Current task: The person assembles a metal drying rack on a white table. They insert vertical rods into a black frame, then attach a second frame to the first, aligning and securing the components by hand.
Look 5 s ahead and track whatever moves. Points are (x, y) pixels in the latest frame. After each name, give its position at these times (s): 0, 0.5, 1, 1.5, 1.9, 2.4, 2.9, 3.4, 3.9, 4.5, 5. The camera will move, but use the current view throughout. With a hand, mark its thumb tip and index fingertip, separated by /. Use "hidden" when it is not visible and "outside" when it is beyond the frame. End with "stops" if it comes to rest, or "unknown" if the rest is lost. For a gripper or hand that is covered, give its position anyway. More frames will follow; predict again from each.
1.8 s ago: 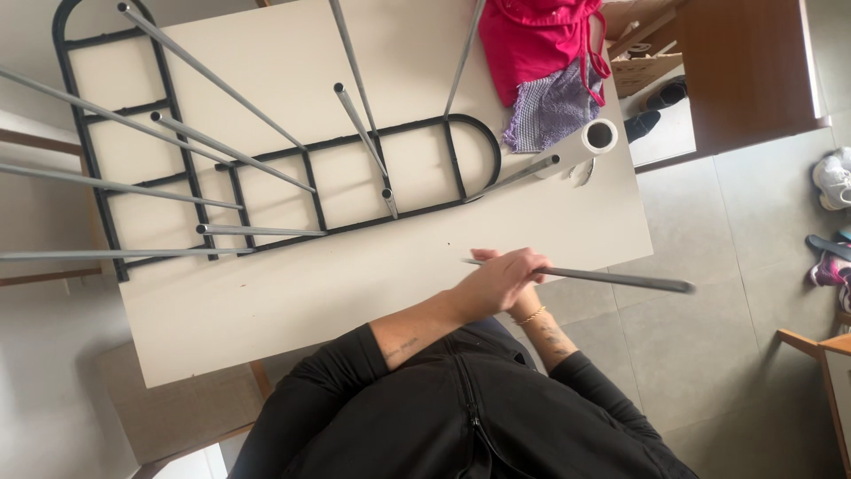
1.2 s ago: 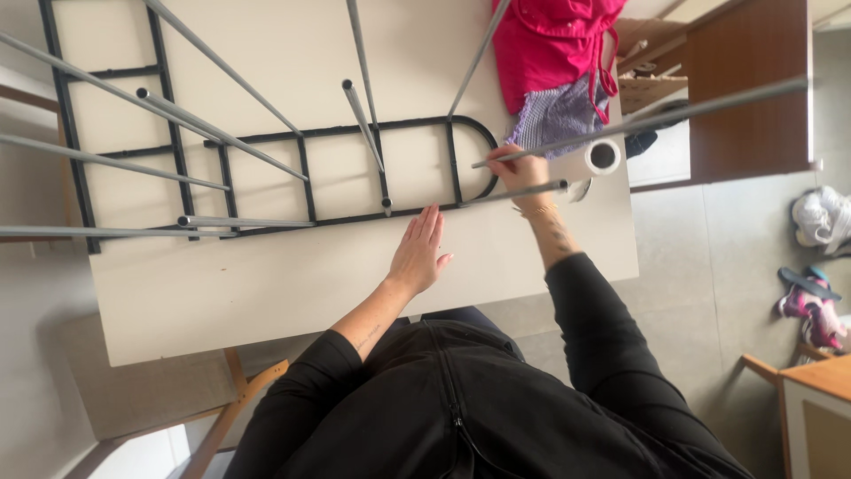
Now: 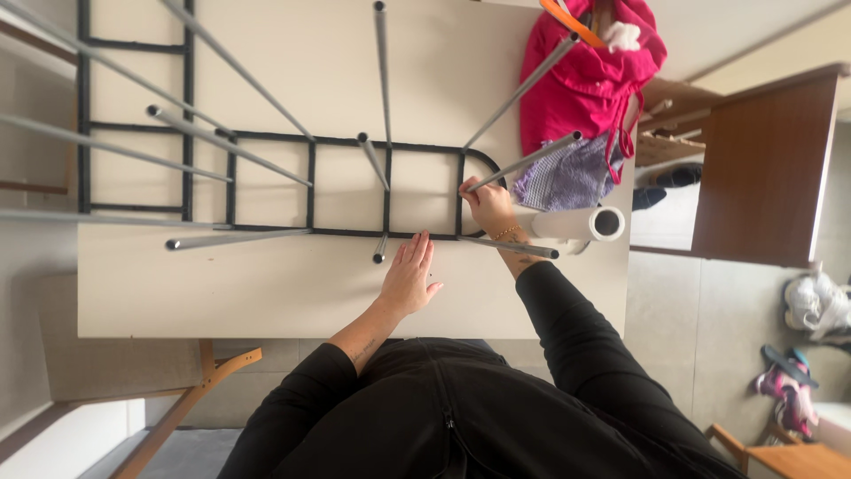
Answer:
grey metal rod: (520, 164) (489, 155) stops
black arched ladder-like frame: (136, 82) (136, 82) (170, 79) (34, 13) outside (260, 29) (413, 17) (336, 52) outside (89, 142) (212, 128)
left hand: (440, 287)/(429, 242) (205, 276)/(208, 276) (137, 180)/(99, 178) outside outside outside outside outside outside (28, 216)/(62, 225) (164, 190)/(157, 177)
right hand: (463, 191)/(464, 190) (478, 206)/(481, 197) (453, 309)/(457, 301) (342, 298)/(340, 292) (170, 248)/(128, 240) (391, 362)/(358, 261) (409, 168)/(439, 135) (379, 173)/(424, 133) (178, 272)/(175, 217) (406, 239)/(413, 233) (478, 235)/(486, 224)

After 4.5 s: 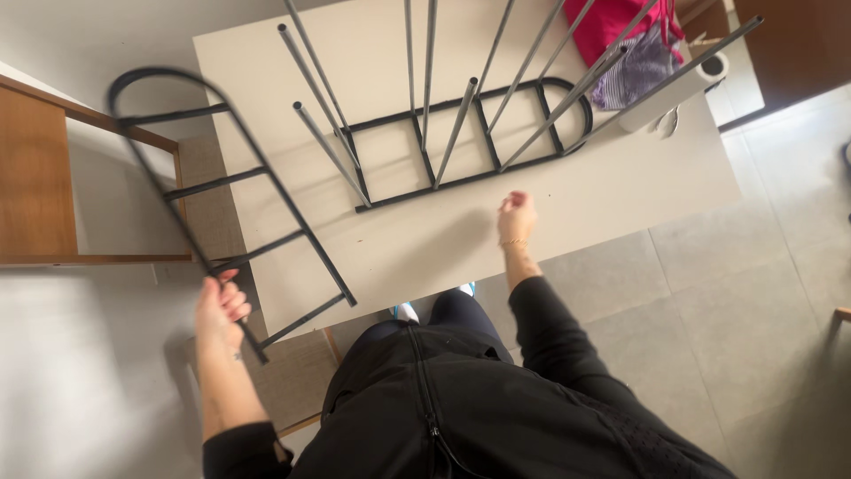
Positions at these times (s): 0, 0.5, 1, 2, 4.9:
black arched frame with grey rods: (468, 140) (468, 140) (476, 99) hidden outside
black arched ladder-like frame: (229, 200) (311, 145) (433, 141) stops
left hand: (204, 276)/(230, 276) (284, 231)/(275, 222) (375, 193)/(355, 175) (442, 154)/(446, 154) (529, 66)/(501, 13)
right hand: (507, 198)/(510, 191) (572, 170)/(576, 157) (588, 107)/(603, 106) unknown

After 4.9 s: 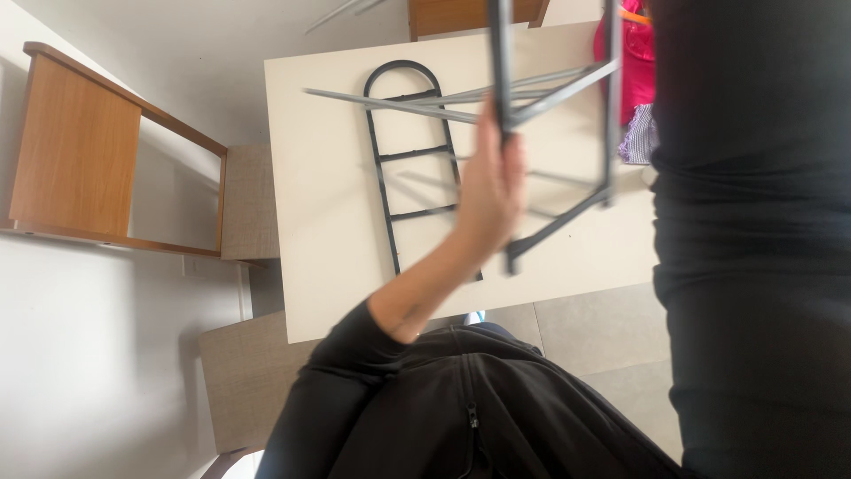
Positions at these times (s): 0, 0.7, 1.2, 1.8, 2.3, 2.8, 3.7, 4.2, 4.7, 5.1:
black arched frame with grey rods: (556, 47) (469, 86) (466, 160) (474, 174) (490, 174) (486, 173) (461, 164) (490, 148) (490, 155) (516, 158)
left hand: (518, 139)/(498, 91) (335, 43)/(337, 77) (345, 96)/(334, 135) (359, 120)/(344, 156) (385, 118)/(373, 147) (387, 121)/(376, 154) (364, 115)/(353, 143) (338, 221)/(356, 198) (412, 275)/(411, 270) (407, 273)/(412, 266)
right hand: outside (505, 226)/(491, 187) (502, 272)/(496, 269) (492, 269)/(489, 269) (493, 265)/(489, 264) (452, 270)/(455, 253) (438, 280)/(437, 258) (443, 273)/(440, 266) (443, 276)/(442, 270) (442, 276)/(442, 273)

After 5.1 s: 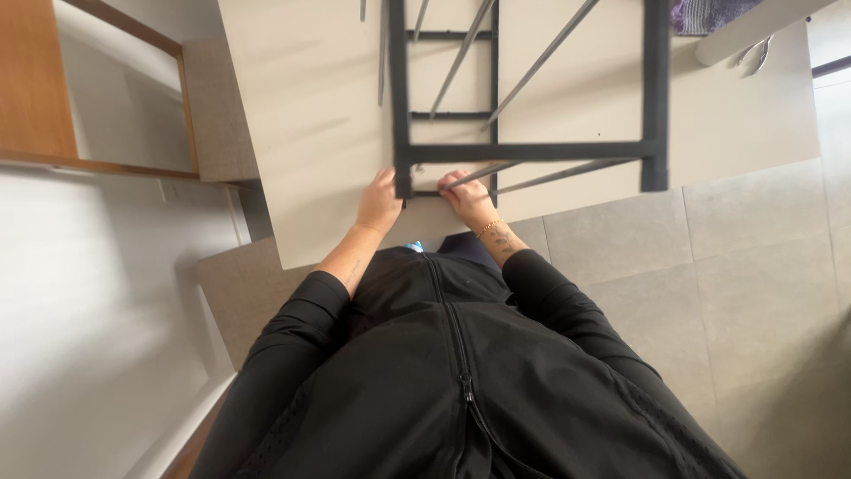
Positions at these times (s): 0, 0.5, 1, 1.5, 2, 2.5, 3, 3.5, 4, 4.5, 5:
black arched frame with grey rods: (528, 40) (506, 41) (516, 39) (484, 30) (493, 34) (525, 25) (567, 33) (536, 25) (488, 25) outside outside
left hand: (402, 190)/(407, 182) (398, 193)/(398, 188) (396, 192)/(400, 186) (407, 194)/(401, 186) (407, 186)/(402, 179) (407, 186)/(401, 183) (406, 189)/(400, 184) (401, 189)/(401, 177) (403, 181)/(404, 178) (381, 177)/(389, 151) outside
right hand: (441, 192)/(441, 189) (440, 190)/(440, 186) (441, 189)/(439, 184) (441, 183)/(436, 177) (439, 179)/(435, 175) (439, 179)/(434, 176) (439, 183)/(440, 179) (440, 180)/(442, 179) (441, 179)/(440, 177) (557, 132)/(548, 126) outside

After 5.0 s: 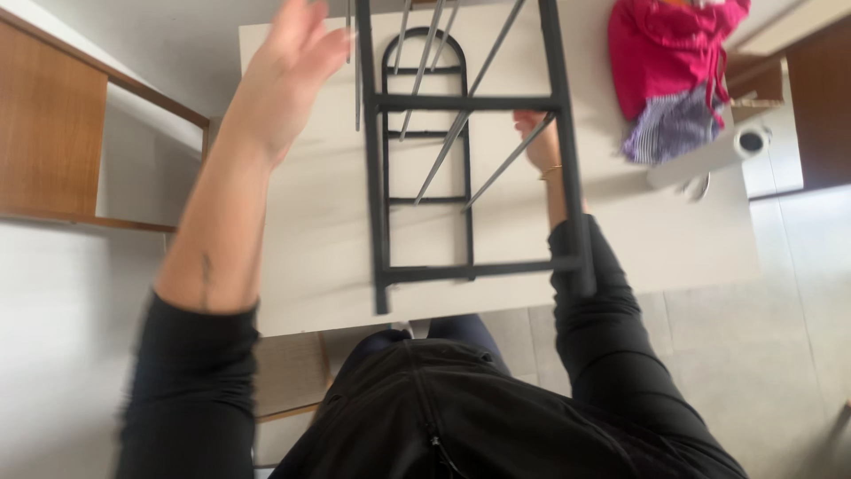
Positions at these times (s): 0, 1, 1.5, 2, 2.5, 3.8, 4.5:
grey metal rod: hidden hidden hidden hidden hidden (532, 26) (521, 49)
black arched frame with grey rods: (463, 80) (419, 30) outside outside (385, 1) (398, 28) (402, 45)
black arched ladder-like frame: (427, 157) (374, 143) (392, 137) (399, 134) stops
right hand: (518, 119)/(518, 114) (470, 165)/(464, 159) (507, 134)/(512, 108) (514, 139)/(517, 104) (508, 143)/(513, 111) (488, 115)/(488, 110) (512, 156)/(498, 148)

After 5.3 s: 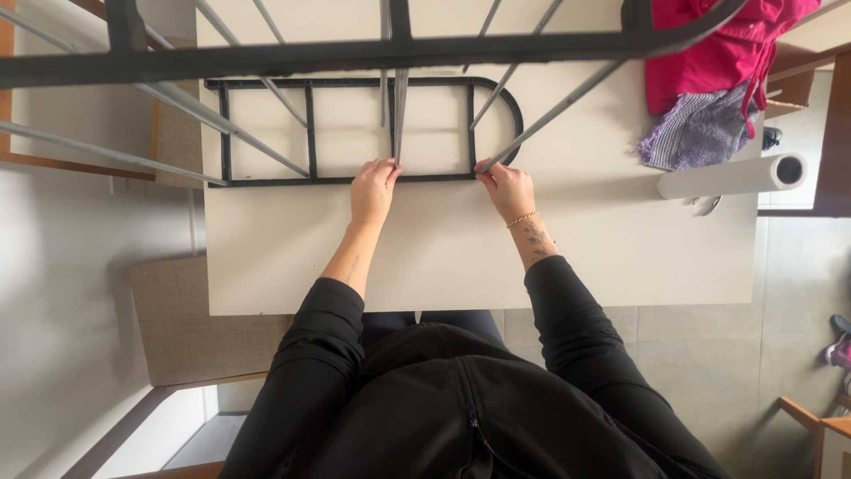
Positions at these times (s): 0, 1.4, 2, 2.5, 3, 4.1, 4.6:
black arched frame with grey rods: (392, 20) (378, 39) (333, 32) (372, 17) (383, 40) (336, 47) (337, 40)
left hand: (400, 169)/(397, 167) (397, 183)/(397, 174) (340, 207)/(331, 196) (308, 181)/(304, 176) (313, 179)/(310, 175) stops
right hand: (478, 174)/(479, 169) (481, 173)/(480, 168) (466, 171)/(467, 163) (358, 222)/(345, 185) (354, 214)/(341, 174) (362, 209)/(355, 185) (390, 176)/(390, 171)

